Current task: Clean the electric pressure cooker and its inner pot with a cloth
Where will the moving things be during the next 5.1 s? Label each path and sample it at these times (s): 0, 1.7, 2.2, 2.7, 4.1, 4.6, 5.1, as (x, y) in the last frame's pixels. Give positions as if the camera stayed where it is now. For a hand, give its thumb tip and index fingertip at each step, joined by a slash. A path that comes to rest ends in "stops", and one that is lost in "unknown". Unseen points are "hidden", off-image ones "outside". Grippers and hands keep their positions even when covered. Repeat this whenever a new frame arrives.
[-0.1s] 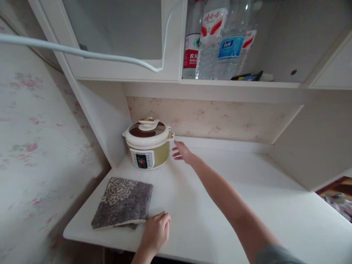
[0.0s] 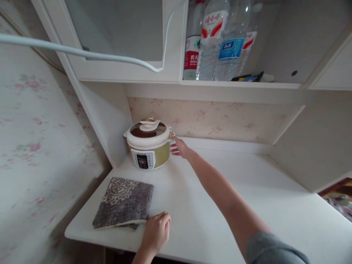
gold and white pressure cooker body: (151, 153) (193, 158) (191, 158) (191, 158) (196, 156) stops
round white and brown cooker lid: (148, 131) (194, 135) (191, 138) (191, 138) (220, 121) (258, 150) (248, 158)
left hand: (165, 220)/(170, 227) (193, 173)/(175, 155) (192, 172)/(176, 155) (191, 169)/(176, 155) (196, 174)/(183, 159) stops
right hand: (173, 137)/(172, 141) (216, 133)/(217, 128) (185, 122)/(189, 124) (184, 124)/(189, 123) (228, 110)/(230, 110) (266, 155)/(262, 154) (252, 164)/(243, 160)

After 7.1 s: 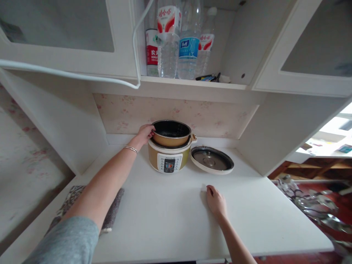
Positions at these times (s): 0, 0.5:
gold inner pot with black lining: (171, 133) (150, 116)
left hand: (156, 130)/(154, 127) (128, 116)/(124, 115)

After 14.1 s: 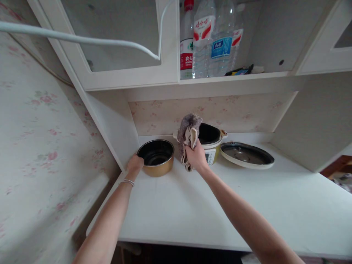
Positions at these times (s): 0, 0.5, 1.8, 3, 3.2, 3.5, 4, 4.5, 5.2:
gray patterned cloth: (189, 137) (173, 155) (173, 159) (176, 159) (176, 159) (176, 159) (177, 160) (177, 162) (174, 161)
left hand: (140, 158)/(138, 157) (137, 165)/(136, 162) (153, 160)/(153, 160) (149, 161)/(151, 161) (159, 163)/(162, 160) (150, 159)/(151, 159) (152, 158)/(153, 154) (167, 164)/(170, 158) (156, 164)/(156, 160)
right hand: (187, 145)/(187, 138) (168, 161)/(171, 153) (170, 170)/(170, 158) (172, 171)/(172, 158) (173, 170)/(173, 158) (174, 169)/(173, 157) (173, 166)/(173, 156) (171, 172)/(172, 160) (170, 173)/(171, 161)

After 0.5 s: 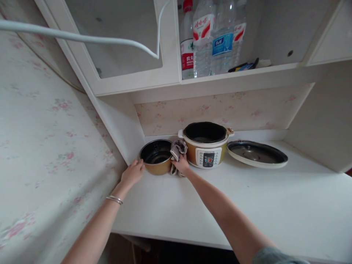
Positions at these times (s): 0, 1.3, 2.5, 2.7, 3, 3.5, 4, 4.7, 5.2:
gold inner pot with black lining: (157, 157) (160, 151) (162, 153) (162, 151) (162, 153) (162, 153) (159, 153) (162, 152) (162, 151)
gray patterned cloth: (178, 154) (178, 158) (181, 158) (182, 158) (182, 158) (182, 159) (183, 161) (179, 160) (181, 158)
left hand: (144, 164)/(143, 161) (158, 159)/(159, 159) (155, 160)/(157, 160) (164, 162)/(167, 159) (155, 158)/(157, 158) (157, 157)/(158, 153) (172, 163)/(175, 157) (161, 162)/(162, 159) (152, 157)/(153, 154)
right hand: (174, 160)/(176, 152) (176, 169)/(176, 157) (177, 169)/(178, 157) (178, 169)/(178, 157) (179, 168)/(179, 156) (178, 165)/(178, 155) (177, 171)/(177, 159) (175, 172)/(176, 160) (177, 164)/(178, 154)

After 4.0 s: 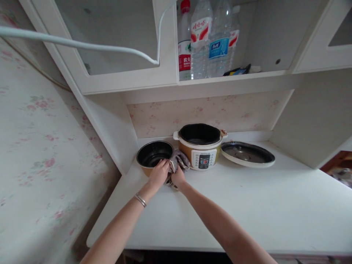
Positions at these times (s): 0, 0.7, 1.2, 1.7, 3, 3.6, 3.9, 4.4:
left hand: (168, 166)/(171, 161) (156, 167)/(157, 162) (147, 161)/(148, 157) (159, 165)/(164, 157) (163, 170)/(163, 164) (151, 170)/(151, 163) (164, 173)/(167, 163) (146, 169)/(146, 163)
right hand: (173, 175)/(172, 163) (171, 176)/(171, 163) (173, 168)/(174, 157) (174, 171)/(174, 160) (175, 174)/(176, 162) (175, 173)/(176, 161) (171, 176)/(172, 164) (169, 177)/(171, 164)

